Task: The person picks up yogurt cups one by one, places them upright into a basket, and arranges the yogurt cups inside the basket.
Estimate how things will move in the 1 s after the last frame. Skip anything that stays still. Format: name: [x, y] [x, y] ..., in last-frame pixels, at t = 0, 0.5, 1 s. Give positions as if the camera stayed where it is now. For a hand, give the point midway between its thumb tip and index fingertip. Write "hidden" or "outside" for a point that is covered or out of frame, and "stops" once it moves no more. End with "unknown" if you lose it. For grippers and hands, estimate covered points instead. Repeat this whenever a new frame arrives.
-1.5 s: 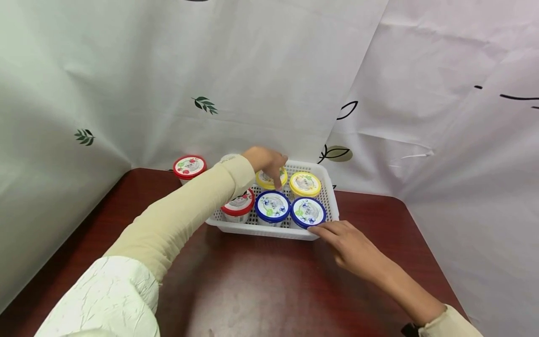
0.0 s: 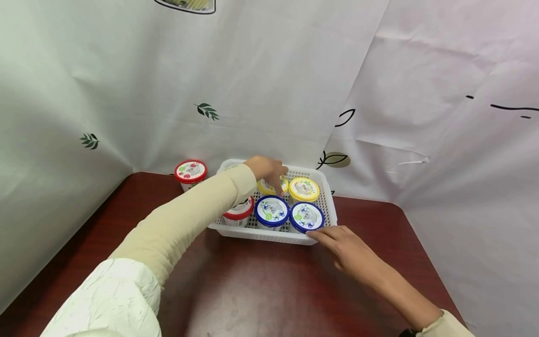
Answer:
left hand: [281, 183] [269, 181] [247, 181]

